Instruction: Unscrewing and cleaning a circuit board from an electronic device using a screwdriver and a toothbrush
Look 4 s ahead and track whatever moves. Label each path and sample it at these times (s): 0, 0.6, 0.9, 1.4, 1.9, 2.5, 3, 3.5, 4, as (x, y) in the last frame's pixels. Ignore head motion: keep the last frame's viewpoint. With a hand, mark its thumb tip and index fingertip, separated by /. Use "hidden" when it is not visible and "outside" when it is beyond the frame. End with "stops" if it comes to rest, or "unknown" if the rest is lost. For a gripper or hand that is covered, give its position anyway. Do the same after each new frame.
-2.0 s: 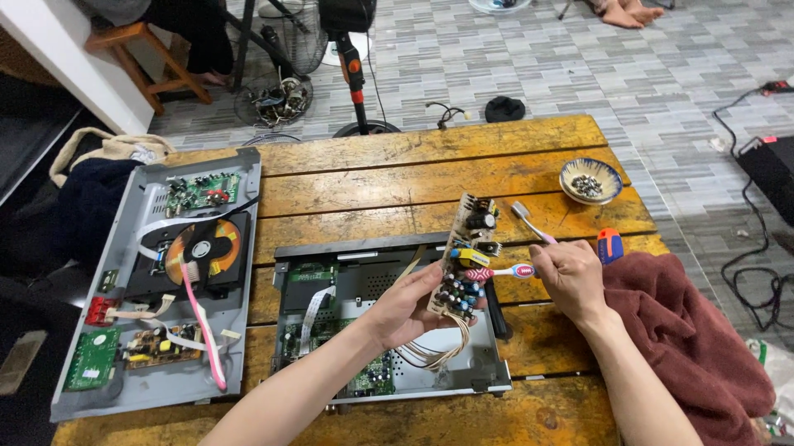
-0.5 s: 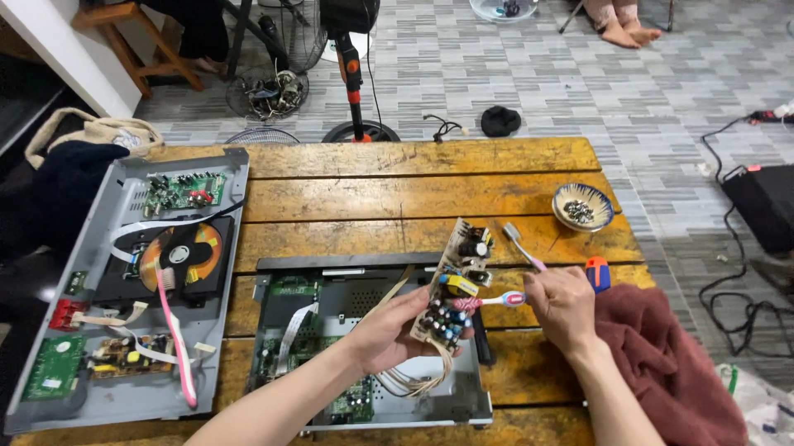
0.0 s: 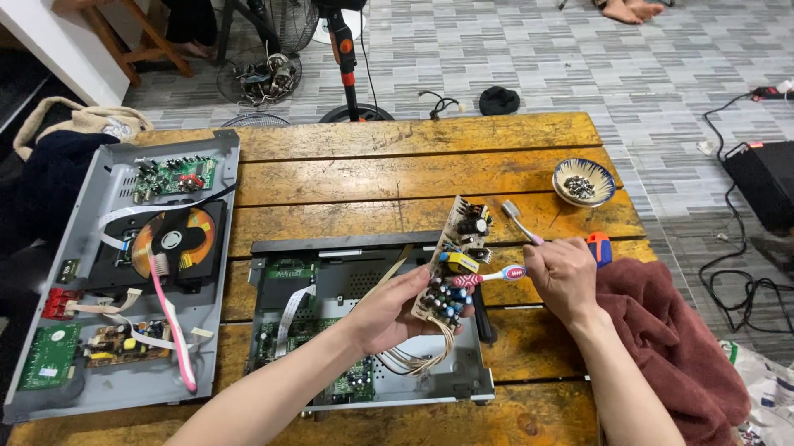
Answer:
pink, white and blue toothbrush: (507, 274) (508, 272) (509, 272) (505, 269) (512, 269) (518, 275) (543, 256) (542, 264) (539, 267)
left hand: (430, 272)/(459, 262) (429, 270)/(456, 258) (429, 268)/(454, 255) (426, 267)/(451, 254) (421, 260)/(450, 251) (418, 259)/(456, 265) (417, 255)/(461, 263) (420, 260)/(465, 274) (423, 263)/(461, 279)
right hand: (526, 249)/(539, 277) (521, 247)/(537, 276) (521, 247)/(536, 276) (521, 249)/(536, 278) (530, 247)/(545, 278) (546, 245)/(556, 272) (574, 239)/(571, 267) (563, 243)/(569, 280) (564, 244)/(572, 283)

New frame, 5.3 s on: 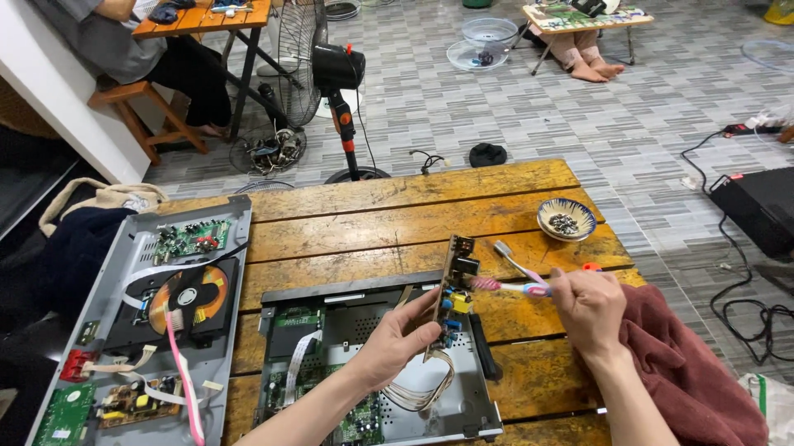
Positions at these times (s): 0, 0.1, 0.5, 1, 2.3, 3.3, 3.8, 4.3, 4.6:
pink, white and blue toothbrush: (531, 289) (517, 296) (540, 288) (525, 300) (532, 292) (552, 281) (524, 295) (520, 304) (530, 291)
left hand: (438, 327)/(443, 289) (441, 331)/(443, 290) (445, 338)/(446, 289) (439, 332)/(439, 280) (443, 342)/(446, 287) (438, 339)/(447, 293) (450, 341)/(452, 288) stops
right hand: (554, 274)/(566, 310) (544, 278)/(555, 311) (569, 268)/(576, 305) (548, 280)/(557, 313) (563, 269)/(573, 307) (567, 263)/(560, 298) (546, 275)/(560, 307) (540, 277)/(553, 313) (551, 268)/(567, 303)

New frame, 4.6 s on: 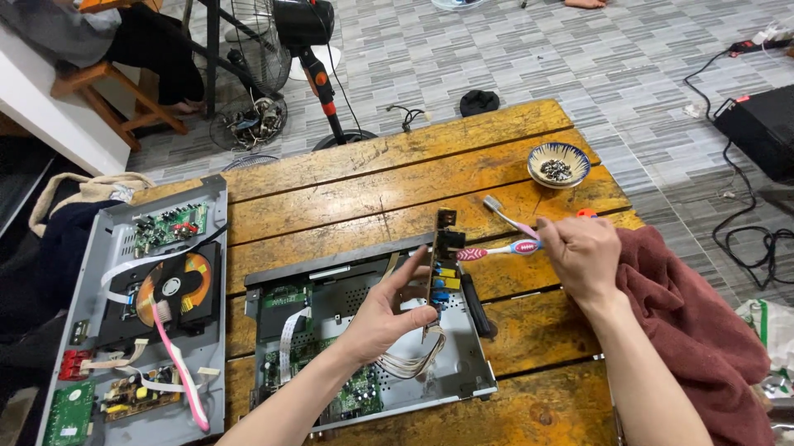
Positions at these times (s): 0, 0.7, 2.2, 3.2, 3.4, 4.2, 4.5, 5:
beige power circuit board with wires: (442, 270) (442, 275) (414, 278) (445, 280) (432, 269) (425, 265) stops
pink, white and blue toothbrush: (520, 247) (522, 248) (514, 246) (511, 247) (510, 244) (483, 284) (474, 305) (529, 272)
left hand: (435, 312)/(426, 247) (448, 325)/(435, 258) (387, 269)/(429, 279) (431, 308)/(441, 271) (419, 291)/(434, 269) (403, 266)/(435, 263) (394, 264)/(430, 263) (399, 282)/(432, 265)
right hand: (540, 220)/(559, 255) (546, 219)/(563, 253) (527, 229)/(551, 256) (525, 230)/(543, 246) (534, 225)/(552, 256) (496, 249)/(511, 267) (495, 265)/(509, 281) (560, 230)/(567, 260)

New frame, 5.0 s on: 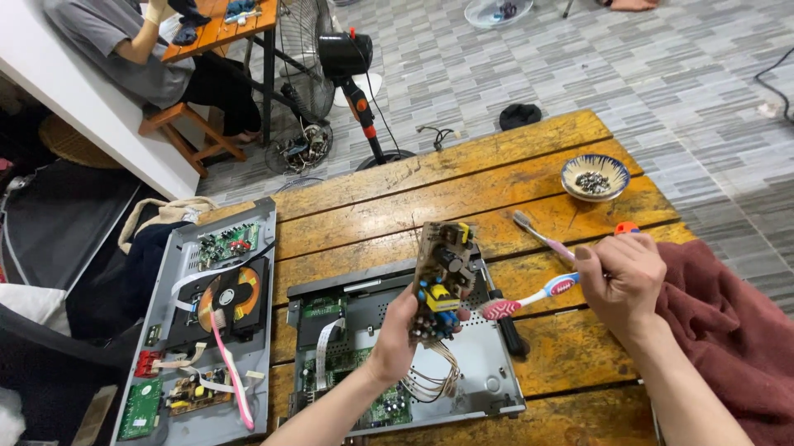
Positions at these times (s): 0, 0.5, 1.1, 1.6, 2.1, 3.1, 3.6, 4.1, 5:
beige power circuit board with wires: (442, 282) (439, 286) (458, 286) (465, 302) (467, 314) (446, 281) (418, 258) (423, 260) (440, 264)
pink, white and blue toothbrush: (553, 287) (538, 281) (522, 287) (541, 272) (537, 262) (535, 262) (504, 273) (525, 256) (499, 299)
left hand: (418, 295)/(453, 279) (415, 309)/(432, 267) (436, 312)/(440, 269) (446, 312)/(459, 279) (443, 299)/(481, 307) (444, 315)/(423, 257) (431, 296)/(379, 237) (431, 300)/(384, 241) (443, 307)/(405, 248)
right hand: (583, 244)/(594, 275) (558, 248)/(572, 285) (551, 255)/(559, 283) (566, 242)/(572, 274) (551, 236)/(573, 271) (546, 284)/(529, 277) (515, 282)/(528, 274) (534, 274)/(545, 269) (504, 302)/(520, 294)

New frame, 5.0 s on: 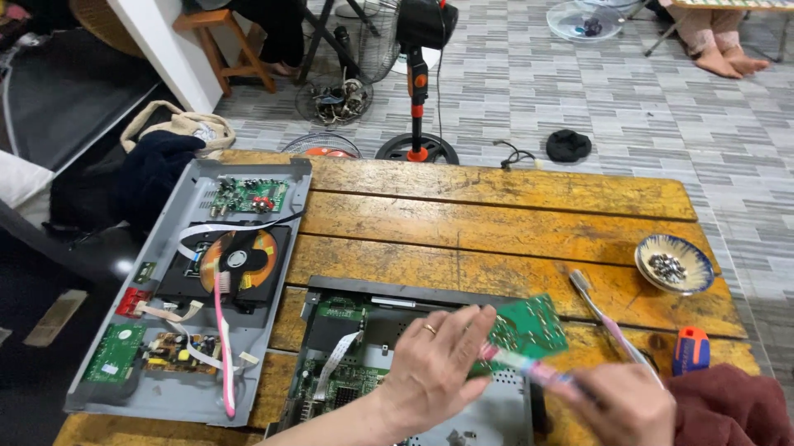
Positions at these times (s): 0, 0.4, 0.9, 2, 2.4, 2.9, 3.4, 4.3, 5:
beige power circuit board with wires: (511, 332) (493, 324) (485, 325) (480, 327) (477, 328) (483, 330) (490, 336) (477, 319) (485, 322)
pink, white and blue toothbrush: (547, 377) (614, 372) (531, 394) (551, 377) (549, 376) (551, 374) (545, 384) (571, 373) (571, 390)
left hand: (490, 371)/(485, 308) (471, 327)/(489, 307) (455, 308)/(502, 325) (452, 318)/(467, 301) (450, 323)/(462, 303) (458, 326)/(463, 301) (465, 341)/(470, 304) (448, 309)/(496, 319) (448, 313)/(488, 301)
right hand: (553, 384)/(574, 381) (656, 363)/(636, 383) (558, 374)/(578, 402) (575, 360)/(600, 400) (579, 356)/(600, 397) (577, 355)/(595, 395) (573, 362)/(596, 403) (600, 355)/(612, 397) (605, 370)/(619, 409)

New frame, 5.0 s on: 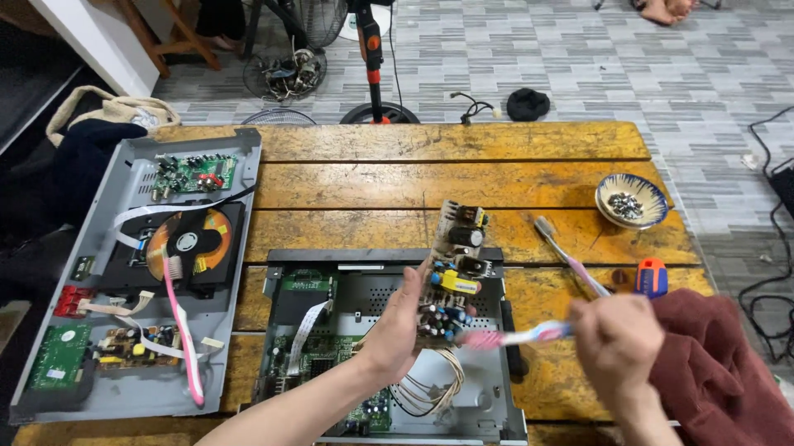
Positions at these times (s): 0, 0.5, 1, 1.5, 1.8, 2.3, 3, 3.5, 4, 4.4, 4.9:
beige power circuit board with wires: (453, 275) (465, 291) (457, 286) (466, 291) (485, 291) (486, 300) (490, 317) (493, 328) (479, 313) (476, 289) (458, 309)
pink, white and blue toothbrush: (542, 332) (541, 310) (550, 311) (587, 325) (589, 311) (554, 305) (597, 291) (599, 290) (599, 287) (614, 269) (541, 308)
left hand: (413, 270)/(455, 254) (428, 281)/(448, 268) (424, 274)/(471, 279) (436, 291)/(455, 262) (460, 320)/(472, 273) (459, 322)/(474, 275) (463, 315)/(483, 291) (466, 302)/(511, 315) (451, 291)/(504, 309) (469, 327)/(460, 255) (486, 341)/(446, 266)
right hand: (572, 308)/(587, 343) (562, 299)/(578, 326) (576, 294)/(592, 327) (616, 288)/(616, 321) (614, 282)/(623, 327) (576, 285)/(587, 320) (622, 270)/(615, 304) (625, 271)/(616, 307) (627, 270)/(621, 305) (641, 282)/(611, 296) (552, 312)/(574, 319)

